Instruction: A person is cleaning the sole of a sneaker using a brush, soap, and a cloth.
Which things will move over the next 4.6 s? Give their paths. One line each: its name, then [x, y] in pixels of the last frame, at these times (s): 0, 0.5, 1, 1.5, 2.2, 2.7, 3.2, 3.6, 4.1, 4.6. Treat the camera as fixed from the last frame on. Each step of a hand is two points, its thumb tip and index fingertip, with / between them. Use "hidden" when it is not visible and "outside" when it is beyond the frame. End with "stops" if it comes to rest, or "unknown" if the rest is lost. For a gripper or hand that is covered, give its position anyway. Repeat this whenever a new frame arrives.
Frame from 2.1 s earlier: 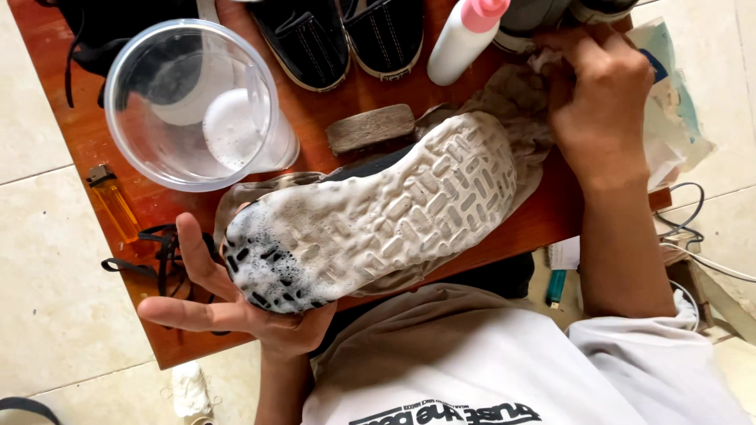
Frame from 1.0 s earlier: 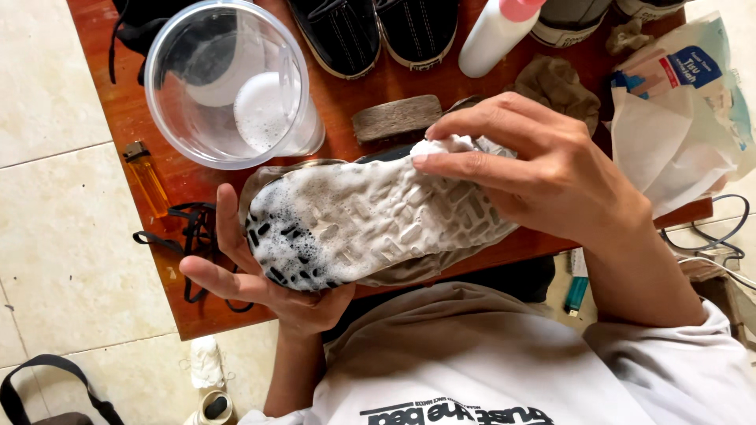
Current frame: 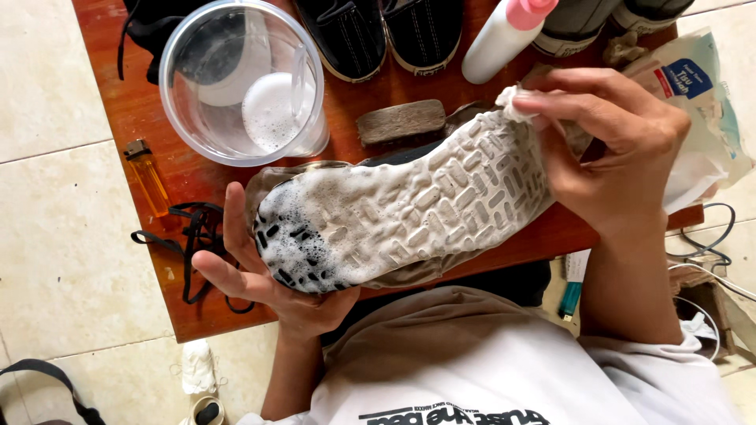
crumpled white wet wipe: [515, 104] [505, 106] [507, 119] [545, 148] [508, 129] [497, 120] [502, 131] [518, 115] [545, 143] [556, 148]
left hand: [356, 273]/[250, 282] [355, 274]/[250, 283] [360, 271]/[230, 282] [358, 276]/[251, 285] [356, 276]/[253, 286] [357, 274]/[250, 285] [361, 271]/[202, 268] [364, 275]/[257, 284] [362, 271]/[199, 260] [358, 266]/[272, 282]
right hand: [538, 108]/[524, 96] [516, 104]/[514, 106] [520, 120]/[515, 119] [552, 141]/[555, 125] [510, 127]/[514, 120] [512, 125]/[492, 121] [520, 129]/[498, 139] [522, 111]/[527, 103] [557, 141]/[545, 141] [559, 153]/[559, 139]

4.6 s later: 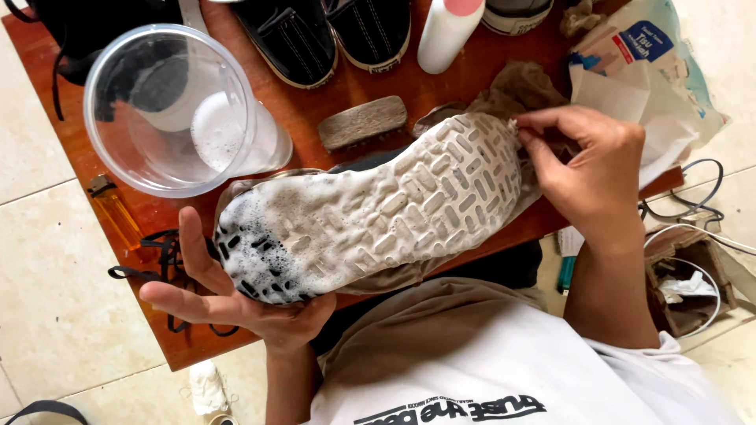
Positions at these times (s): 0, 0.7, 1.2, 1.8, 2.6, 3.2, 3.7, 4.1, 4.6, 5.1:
sneaker with white and black sole: [372, 215] [374, 210] [371, 206] [370, 207] [357, 216] [353, 217] stops
crumpled white wet wipe: [517, 128] [521, 167] [500, 202] [469, 219] [440, 119] [411, 130] [404, 131] [448, 123] [435, 133] [412, 156]
left hand: [327, 274]/[228, 306] [321, 279]/[229, 308] [335, 273]/[226, 310] [337, 275]/[218, 302] [335, 276]/[149, 288] [331, 287]/[147, 285] [327, 292]/[148, 281] [328, 294]/[195, 311] [329, 298]/[154, 285] [333, 289]/[154, 286]
right hand: [521, 132]/[518, 118] [527, 168]/[526, 156] [505, 204]/[507, 195] [477, 224]/[473, 212] [453, 116]/[441, 105] [417, 136]/[415, 130] [414, 127]/[405, 131] [442, 126]/[452, 104] [440, 134]/[426, 110] [413, 158]/[405, 141]

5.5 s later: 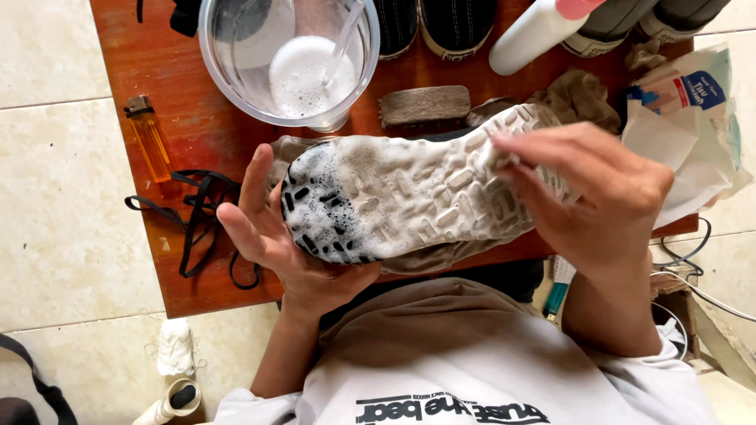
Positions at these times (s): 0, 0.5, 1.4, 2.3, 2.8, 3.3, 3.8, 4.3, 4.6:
sneaker with white and black sole: [422, 189] [423, 192] [390, 207] [370, 212] [365, 215] [362, 220] [364, 223] [369, 220] [382, 218]
crumpled white wet wipe: [496, 153] [483, 170] [413, 146] [377, 142] [332, 161] [301, 182] [295, 209] [305, 232] [299, 252]
left hand: [377, 261]/[220, 211] [378, 265]/[225, 211] [367, 269]/[223, 219] [366, 267]/[219, 220] [362, 266]/[205, 226] [368, 256]/[201, 233] [365, 260]/[214, 239] [361, 272]/[229, 227] [367, 266]/[230, 227]
right hand: [499, 160]/[507, 144] [479, 171]/[487, 158] [410, 149]/[419, 124] [381, 138]/[380, 120] [347, 152]/[335, 138] [307, 173]/[297, 164] [305, 204]/[292, 196] [315, 233]/[300, 222] [321, 234]/[295, 247]

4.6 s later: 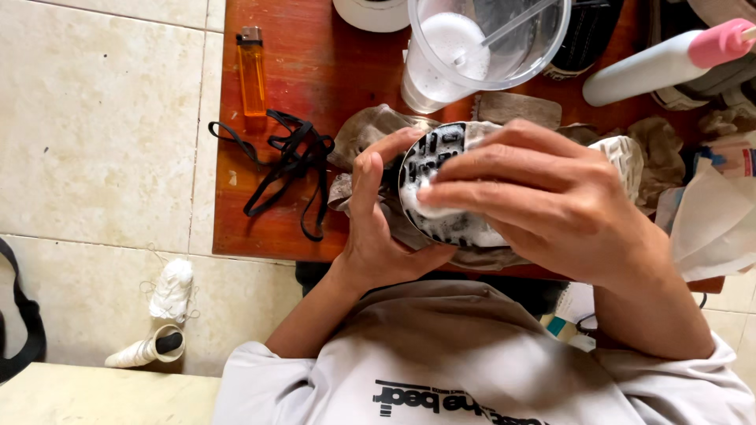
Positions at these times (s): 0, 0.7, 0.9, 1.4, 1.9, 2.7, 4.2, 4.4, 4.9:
sneaker with white and black sole: [508, 191] [520, 184] [523, 184] [523, 185] [531, 187] [532, 184] [529, 188] [530, 186] [532, 182]
crumpled white wet wipe: [432, 201] [534, 244] [549, 234] [530, 211] [554, 234] [718, 120] [525, 195] [544, 216] [458, 236]
left hand: [455, 239]/[372, 160] [459, 223]/[368, 152] [459, 223]/[368, 150] [462, 224]/[365, 152] [459, 231]/[365, 154] [450, 213]/[363, 148] [468, 224]/[379, 151] [466, 227]/[377, 151] [469, 220]/[378, 155]
right hand: [466, 188]/[425, 196] [552, 232]/[520, 236] [571, 200]/[539, 219] [546, 253]/[525, 205] [565, 229]/[552, 217] [725, 130]/[746, 130] [542, 199]/[534, 173] [560, 221]/[549, 198] [480, 216]/[453, 196]

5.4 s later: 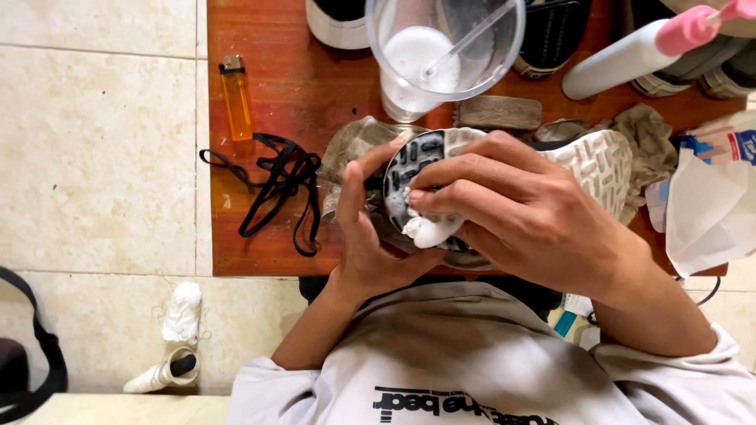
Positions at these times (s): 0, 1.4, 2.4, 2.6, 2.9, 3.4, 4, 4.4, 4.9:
sneaker with white and black sole: [506, 187] [511, 184] [513, 183] [513, 181] [514, 183] [511, 186] [493, 205] [498, 209] [521, 199]
crumpled white wet wipe: [430, 228] [720, 124] [692, 115] stops
left hand: [438, 225]/[350, 171] [438, 210]/[340, 159] [441, 223]/[334, 152] [443, 226]/[339, 150] [442, 223]/[333, 158] [443, 232]/[326, 148] [438, 248]/[392, 174] [439, 252]/[403, 185] [452, 233]/[404, 168]
right hand: [449, 200]/[424, 203] [719, 126]/[689, 116] [681, 158]/[680, 144] [630, 196]/[633, 185] [633, 212]/[632, 202] [646, 226]/[629, 205] [516, 163]/[486, 163] [580, 133]/[533, 137] [521, 127]/[500, 90]

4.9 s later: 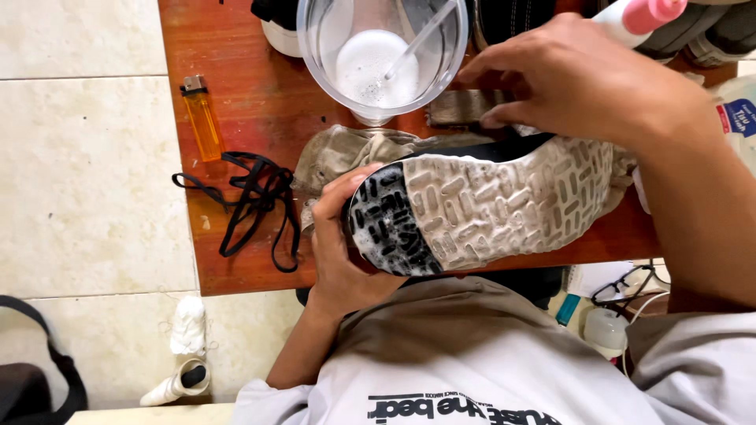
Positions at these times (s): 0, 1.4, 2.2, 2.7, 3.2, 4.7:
sneaker with white and black sole: [484, 205] [471, 207] [467, 208] [463, 212] [468, 207] [463, 200]
wooden scrub brush: [470, 109] [467, 197] [423, 220] [439, 184] [468, 194] [476, 269]
left hand: [419, 244]/[361, 183] [407, 241]/[364, 173] stops
right hand: [491, 122]/[466, 85] [495, 219]/[472, 174] [442, 232]/[396, 225] [459, 174]/[415, 181] [467, 176]/[437, 188] [535, 264]/[449, 274]

